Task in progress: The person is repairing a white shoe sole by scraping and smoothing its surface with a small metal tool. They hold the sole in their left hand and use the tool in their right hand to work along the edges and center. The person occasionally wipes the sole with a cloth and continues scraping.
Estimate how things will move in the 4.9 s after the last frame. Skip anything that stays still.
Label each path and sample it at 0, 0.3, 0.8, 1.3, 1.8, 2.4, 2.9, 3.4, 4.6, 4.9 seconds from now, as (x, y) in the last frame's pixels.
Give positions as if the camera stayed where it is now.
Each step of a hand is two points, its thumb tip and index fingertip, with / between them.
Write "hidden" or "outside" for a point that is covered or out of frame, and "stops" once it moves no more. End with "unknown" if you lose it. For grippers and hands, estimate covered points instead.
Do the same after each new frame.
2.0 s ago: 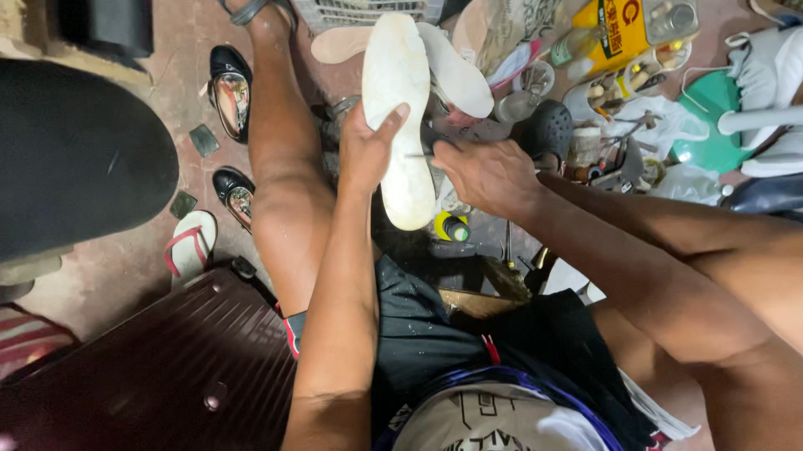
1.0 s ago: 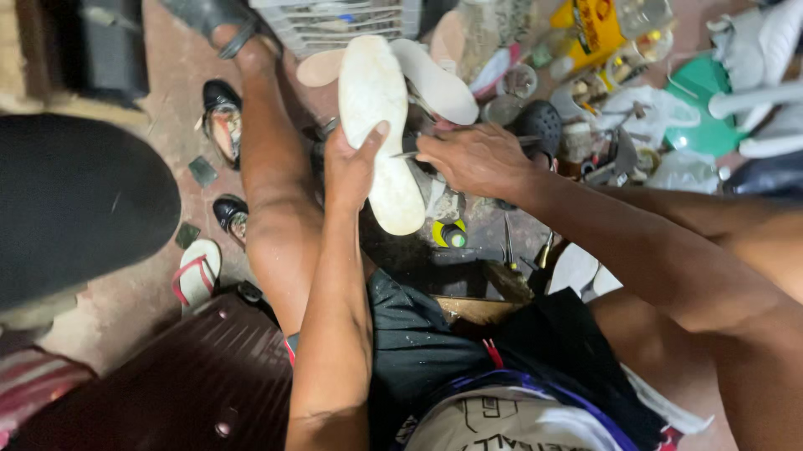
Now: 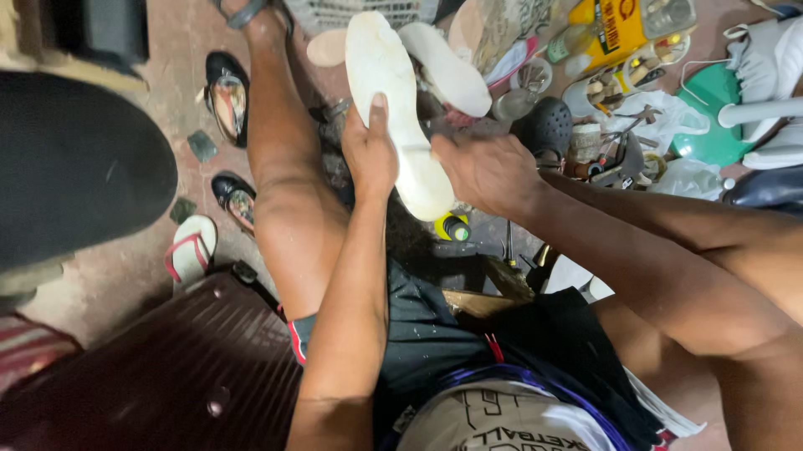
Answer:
white shoe sole: (397, 111) (397, 119) (400, 112) (399, 115) (398, 115) (402, 125) (406, 118) (408, 119) (412, 123) (412, 126)
small metal scraping blade: (422, 148) (426, 162) (417, 138) (428, 149) (415, 137) (420, 159) (408, 141) (408, 151) (409, 160) (415, 165)
left hand: (379, 98)/(382, 90) (381, 99)/(387, 86) (383, 98)/(382, 88) (372, 100)/(388, 92) (364, 99)/(382, 87) (384, 92)/(394, 86) (393, 88)/(401, 84) (395, 88)/(401, 79) (399, 88)/(407, 83) (397, 86)/(409, 81)
right hand: (440, 158)/(452, 153) (448, 172)/(456, 163) (439, 152)/(446, 143) (448, 158)/(456, 149) (447, 151)/(440, 139) (442, 171)/(448, 161) (439, 155)/(436, 146) (439, 157)/(433, 148) (449, 166)/(433, 154) (449, 177)/(439, 162)

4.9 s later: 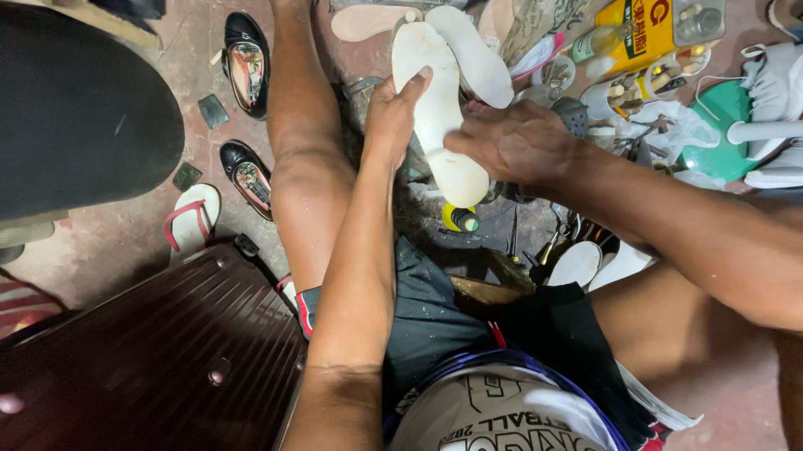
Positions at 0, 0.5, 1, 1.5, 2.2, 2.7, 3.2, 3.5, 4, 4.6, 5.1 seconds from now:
white shoe sole: (435, 110) (446, 92) (448, 99) (437, 93) (430, 95) (423, 91) (427, 93) (423, 89) (423, 91) (437, 76) (436, 82)
small metal scraping blade: (438, 149) (447, 128) (438, 137) (432, 139) (429, 138) (436, 123) (435, 144) (443, 133) (443, 153) (447, 129) (433, 132)
left hand: (426, 68)/(437, 64) (441, 67)/(444, 54) (445, 70)/(448, 56) (435, 76)/(434, 58) (428, 79)/(428, 69) (417, 69)/(420, 58) (422, 69)/(421, 62) (413, 70)/(413, 59) (425, 78)/(419, 57) (440, 53)/(431, 35) (439, 64)/(431, 36)
right hand: (471, 164)/(463, 147) (467, 139)/(474, 127) (462, 149)/(462, 136) (458, 154)/(451, 144) (460, 155)/(453, 146) (465, 136)/(467, 126) (460, 163)/(454, 153) (464, 145)/(474, 144) (473, 159)/(468, 147) (472, 140)/(471, 125) (470, 146)/(466, 135)

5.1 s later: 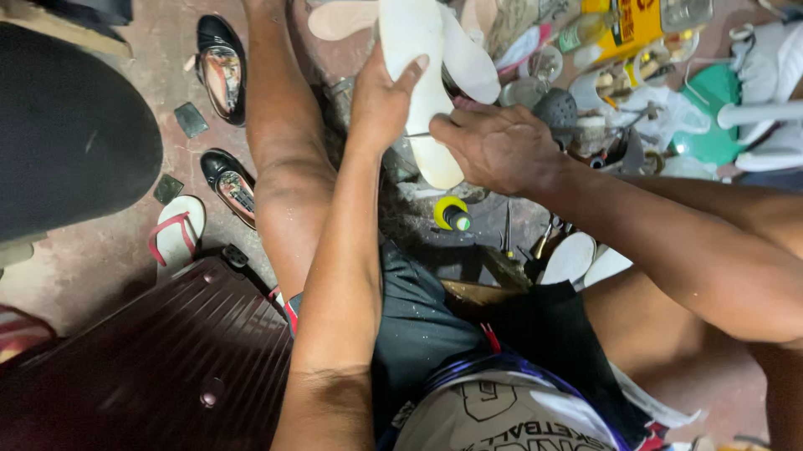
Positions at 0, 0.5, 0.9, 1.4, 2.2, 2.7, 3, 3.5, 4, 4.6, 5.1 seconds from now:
white shoe sole: (420, 80) (423, 78) (422, 86) (432, 112) (428, 72) (425, 75) (425, 74) (425, 76) (424, 81) (416, 70) (421, 73)
small metal scraping blade: (419, 134) (420, 155) (419, 144) (432, 142) (424, 146) (417, 145) (421, 143) (425, 133) (419, 130) (419, 125) (423, 141)
left hand: (422, 61)/(413, 33) (423, 63)/(409, 30) (420, 63)/(411, 40) (427, 91)/(413, 99) (424, 79)/(426, 70) (423, 81)/(425, 78) (422, 80)/(426, 76) (421, 88)/(427, 76) (420, 88)/(423, 81) (416, 88)/(415, 67) (423, 89)/(422, 64)
right hand: (459, 147)/(454, 135) (456, 165)/(442, 152) (450, 162)/(442, 152) (453, 152)/(459, 140) (458, 153)/(451, 141) (449, 152)/(447, 142) (451, 151)/(452, 144) (454, 147)/(454, 139) (450, 143)/(448, 138) (445, 136)/(450, 123) (456, 158)/(450, 144)

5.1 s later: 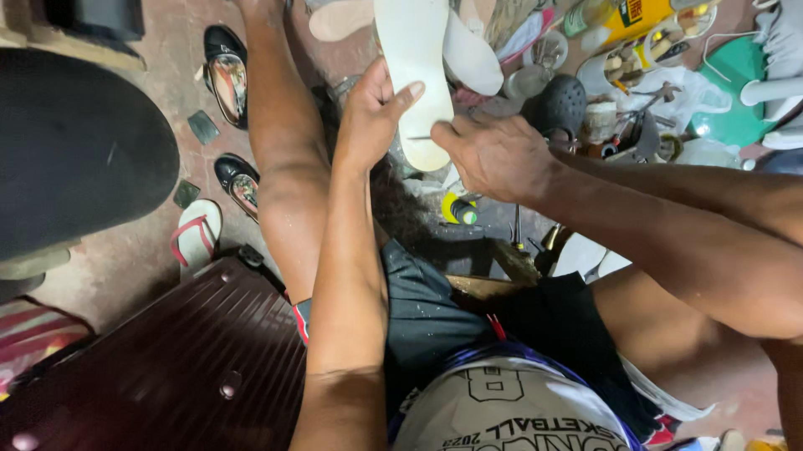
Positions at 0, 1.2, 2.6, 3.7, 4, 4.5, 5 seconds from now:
white shoe sole: (418, 70) (421, 89) (405, 95) (397, 81) (399, 92) (397, 90) (396, 73)
small metal scraping blade: (422, 138) (423, 159) (427, 116) (426, 110) (427, 126) (418, 134) (429, 122)
left hand: (421, 86)/(419, 61) (416, 90)/(412, 60) (399, 91)/(393, 84) (408, 84)/(400, 65) (407, 88)/(397, 71) (406, 86)/(399, 71) (403, 67)/(405, 55)
right hand: (455, 154)/(449, 140) (456, 168)/(450, 154) (456, 134)/(455, 122) (454, 128)/(455, 119) (458, 133)/(455, 123) (451, 150)/(444, 142) (454, 132)/(455, 121)

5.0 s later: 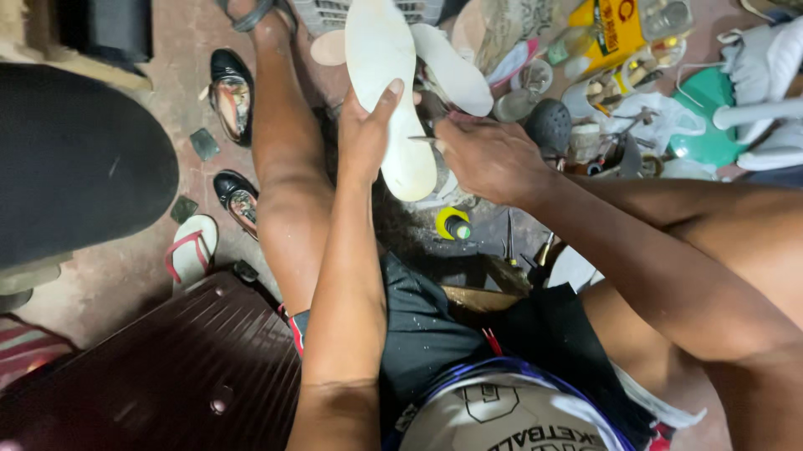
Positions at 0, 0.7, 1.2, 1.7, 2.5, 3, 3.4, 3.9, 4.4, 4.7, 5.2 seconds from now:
white shoe sole: (393, 93) (395, 98) (390, 97) (386, 99) (389, 102) (396, 100) (395, 104) (394, 104) (384, 90) (379, 91) (377, 81)
small metal scraping blade: (424, 138) (417, 170) (420, 132) (426, 152) (426, 148) (426, 129) (425, 135) (425, 132) (413, 137) (425, 141) (429, 136)
left hand: (400, 87)/(401, 76) (400, 84)/(397, 73) (411, 104)/(395, 80) (407, 107)/(390, 83) (406, 112)/(394, 83) (410, 109)/(404, 89) (406, 112)/(402, 97) (405, 111)/(402, 97) (404, 96)/(399, 71) (399, 97)/(393, 80) (392, 87)/(390, 66)
right hand: (448, 148)/(449, 137) (446, 182)/(442, 172) (440, 142)/(445, 136) (450, 168)/(444, 164) (440, 155)/(445, 146) (440, 141)/(446, 139) (446, 147)/(452, 138) (440, 148)/(446, 139) (439, 144)/(444, 137) (441, 161)/(439, 152) (443, 154)/(440, 142)

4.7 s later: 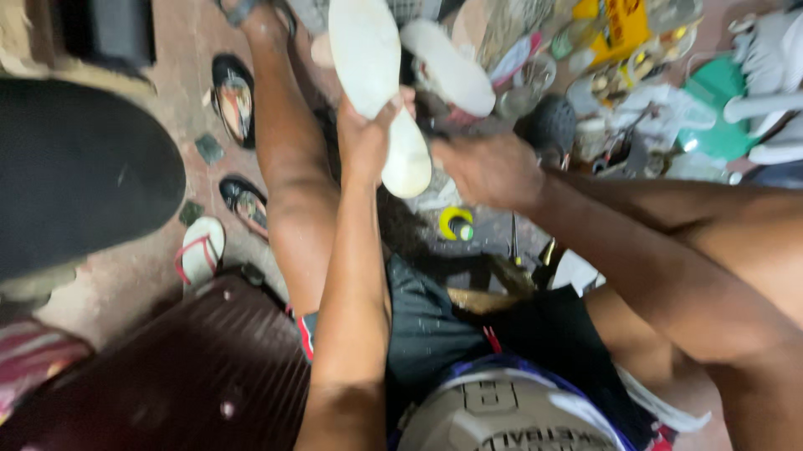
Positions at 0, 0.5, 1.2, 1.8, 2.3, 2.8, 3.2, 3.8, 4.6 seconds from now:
white shoe sole: (380, 93) (377, 83) (379, 81) (368, 84) (352, 82) (350, 82) (342, 83) (328, 89) (330, 93)
left hand: (400, 98)/(394, 82) (393, 88)/(390, 67) (398, 85)/(391, 73) (388, 93)/(379, 78) (376, 88)/(359, 66) (382, 98)/(374, 87) (377, 95)/(365, 82) (377, 107)/(363, 96) (375, 105)/(367, 97)
right hand: (443, 162)/(441, 154) (445, 156)/(442, 144) (455, 159)/(456, 152) (450, 158)/(448, 147) (446, 146)/(448, 136) (448, 154)/(452, 144) (451, 158)/(456, 153) (447, 153)/(451, 141) (439, 158)/(441, 146)

